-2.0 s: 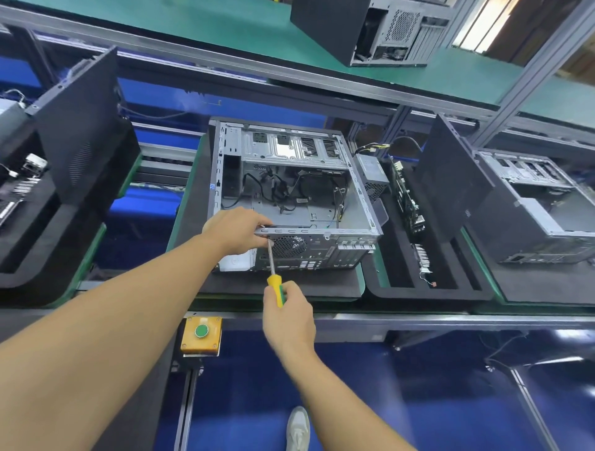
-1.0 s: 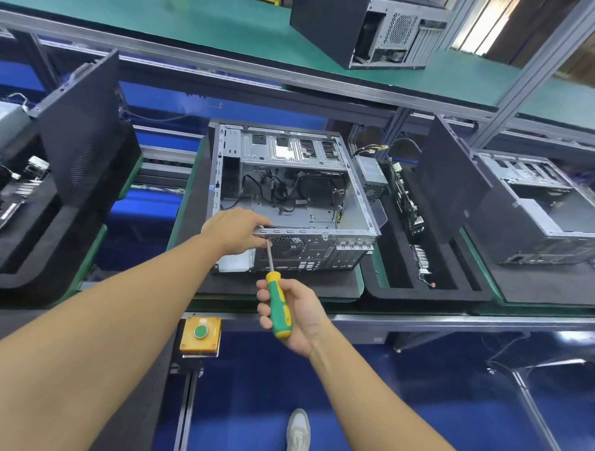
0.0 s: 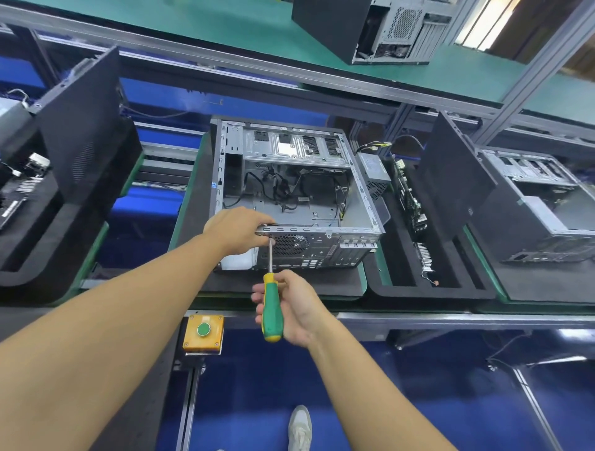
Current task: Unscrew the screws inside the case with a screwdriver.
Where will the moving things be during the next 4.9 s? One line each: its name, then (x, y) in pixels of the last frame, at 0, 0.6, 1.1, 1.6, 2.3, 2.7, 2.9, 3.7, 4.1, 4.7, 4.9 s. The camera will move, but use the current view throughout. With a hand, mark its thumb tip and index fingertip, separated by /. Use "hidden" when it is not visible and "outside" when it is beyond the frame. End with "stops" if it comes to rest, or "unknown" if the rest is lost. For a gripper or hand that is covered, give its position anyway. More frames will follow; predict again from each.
green and yellow screwdriver: (271, 294) (272, 296) (272, 296) (275, 298) (273, 299) (275, 304) (282, 307) (405, 262) (460, 262) (451, 239) (433, 218)
left hand: (274, 237)/(275, 221) (274, 237)/(275, 220) (272, 239)/(278, 223) (262, 238)/(272, 236) (259, 238)/(275, 235) (249, 235)/(267, 234) (267, 233)/(272, 233) (390, 224)/(391, 226) (406, 254)/(408, 261) (408, 230)/(416, 235) (392, 199)/(404, 205)
right hand: (268, 278)/(254, 290) (269, 278)/(260, 286) (272, 276)/(257, 281) (267, 275)/(265, 280) (269, 282)/(261, 284) (261, 285)/(264, 286) (268, 289)/(270, 288) (399, 244)/(393, 243) (454, 243)/(447, 246) (445, 222)/(439, 223) (421, 200)/(419, 202)

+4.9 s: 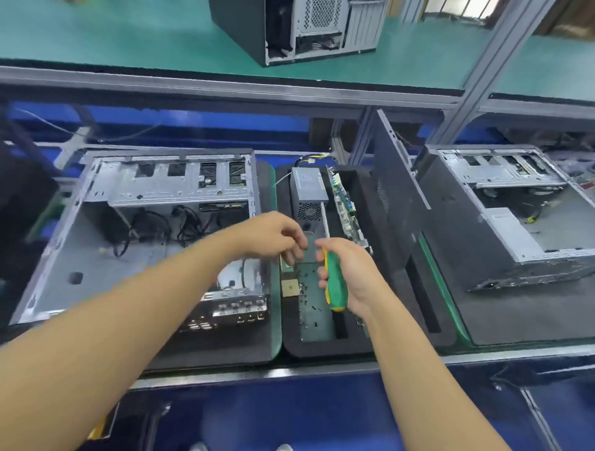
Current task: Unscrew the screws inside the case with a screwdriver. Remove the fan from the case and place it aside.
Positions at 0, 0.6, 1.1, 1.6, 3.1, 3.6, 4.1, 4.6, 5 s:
green and yellow screwdriver: (333, 268) (244, 254) (238, 256) (247, 189) (332, 255) (322, 256) (313, 247) (309, 210) (223, 200)
black square cooling fan: (197, 279) (208, 286) (188, 258) (205, 181) (314, 253) (308, 260) (305, 254) hidden hidden
left hand: (284, 244)/(300, 250) (195, 303)/(197, 270) (187, 254)/(187, 240) (195, 165)/(211, 156) (304, 253)/(304, 248) (293, 252)/(288, 252) (291, 232)/(293, 234) (279, 196)/(288, 193) (213, 179)/(224, 189)
right hand: (317, 244)/(315, 247) (228, 226)/(230, 232) (217, 230)/(225, 233) (217, 181)/(235, 185) (324, 257)/(334, 251) (322, 264)/(327, 254) (325, 265)/(320, 252) (305, 213)/(305, 197) (223, 205)/(226, 192)

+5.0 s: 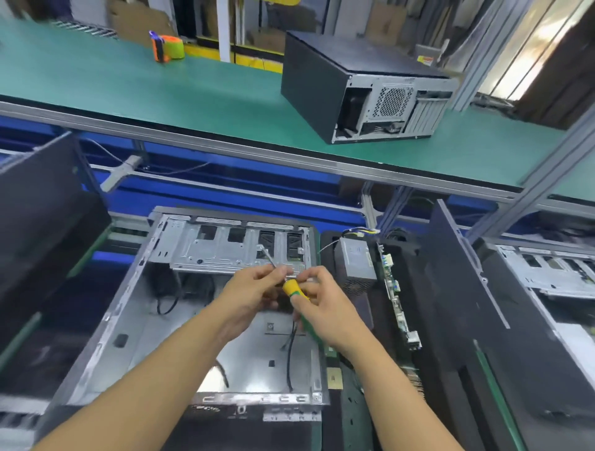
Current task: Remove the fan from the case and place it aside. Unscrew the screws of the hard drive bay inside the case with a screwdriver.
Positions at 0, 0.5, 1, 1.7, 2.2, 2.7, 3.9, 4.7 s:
green and yellow screwdriver: (294, 290) (254, 285) (313, 244) (281, 212) (267, 202) (261, 199) (264, 189) (257, 187)
left hand: (288, 267)/(294, 275) (238, 280)/(248, 289) (255, 260)/(251, 237) (256, 247)/(261, 243) (256, 247)/(258, 241) (262, 226)/(269, 212) (269, 221)/(268, 214) (264, 220)/(265, 208)
right hand: (293, 295)/(299, 283) (260, 282)/(268, 271) (311, 232)/(325, 227) (276, 198)/(291, 196) (256, 194)/(268, 183) (257, 207)/(253, 192) (256, 189)/(255, 173) (255, 187)/(252, 168)

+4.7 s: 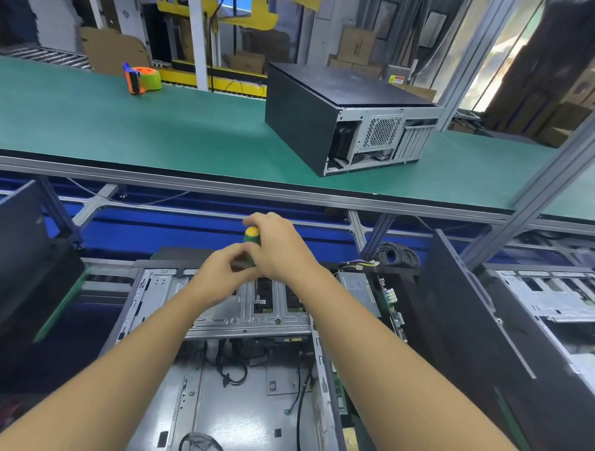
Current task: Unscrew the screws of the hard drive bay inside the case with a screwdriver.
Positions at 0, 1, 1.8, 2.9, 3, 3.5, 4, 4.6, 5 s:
green and yellow screwdriver: (252, 240) (256, 243) (258, 246) (256, 277) (257, 281) (253, 247) (259, 250) (293, 261) (395, 288)
left hand: (261, 272)/(261, 258) (265, 275)/(258, 267) (257, 271)/(266, 256) (253, 271)/(257, 264) (257, 272)/(260, 263) (257, 277)/(264, 269) (252, 302)/(253, 287) (262, 293)/(259, 294) (377, 406)/(382, 408)
right hand: (250, 240)/(245, 218) (237, 240)/(256, 231) (260, 251)/(245, 231) (253, 247)/(244, 228) (241, 245)/(245, 231) (241, 248)/(243, 240) (252, 249)/(251, 239) (295, 249)/(292, 243) (392, 281)/(409, 278)

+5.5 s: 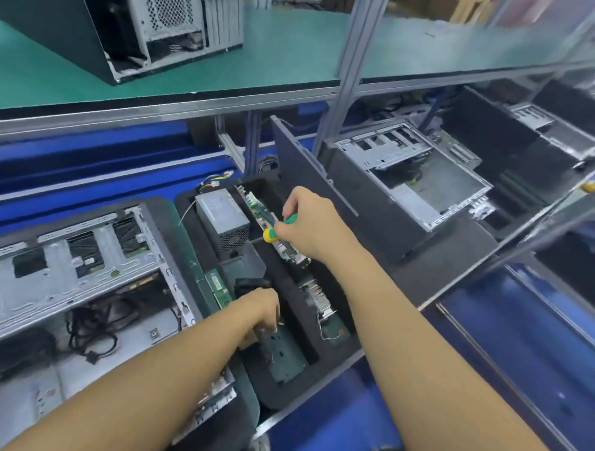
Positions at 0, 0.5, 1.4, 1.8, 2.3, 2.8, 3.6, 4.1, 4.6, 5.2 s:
green and yellow screwdriver: (278, 230) (200, 185) (128, 201) (120, 202) (117, 210) (123, 202) (119, 209) (117, 207) (109, 203) (116, 204)
left hand: (268, 326)/(273, 320) (200, 258)/(210, 263) (145, 248)/(154, 242) (145, 248)/(152, 242) (117, 243)/(126, 212) (138, 221)/(142, 209) (134, 227)/(133, 219) (125, 225)/(130, 206) (140, 219)/(140, 208) (137, 221)/(135, 203)
right hand: (279, 224)/(288, 216) (184, 166)/(209, 151) (108, 187)/(116, 173) (95, 188)/(106, 171) (117, 202)/(98, 201) (75, 187)/(99, 171) (87, 212)/(91, 187) (119, 197)/(96, 203) (107, 188)/(99, 190) (100, 180)/(102, 178)

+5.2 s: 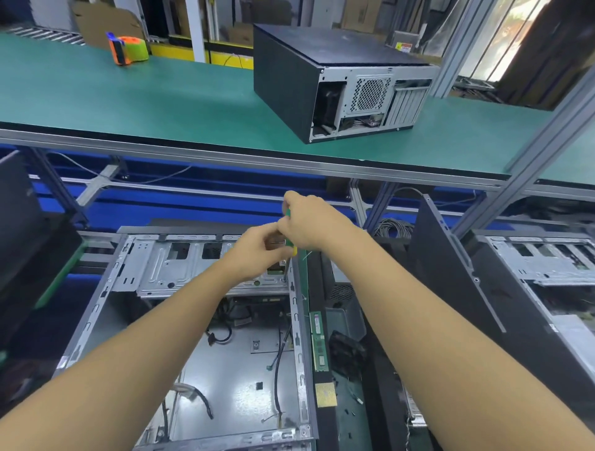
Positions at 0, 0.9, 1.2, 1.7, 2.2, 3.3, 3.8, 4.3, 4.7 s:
green and yellow screwdriver: (289, 236) (286, 230) (284, 228) (288, 246) hidden (286, 241) (284, 234) (299, 231) (366, 268)
left hand: (293, 253)/(297, 238) (299, 255)/(292, 245) (291, 261)/(286, 251) (290, 260)/(294, 248) (297, 259)/(296, 247) (289, 260)/(288, 253) (284, 283)/(282, 275) (276, 269)/(272, 270) (358, 349)/(359, 352)
right hand: (287, 216)/(288, 215) (272, 212)/(297, 210) (276, 229)/(277, 216) (286, 227)/(284, 212) (280, 222)/(285, 216) (281, 231)/(277, 217) (271, 229)/(278, 216) (307, 208)/(299, 198) (380, 240)/(377, 239)

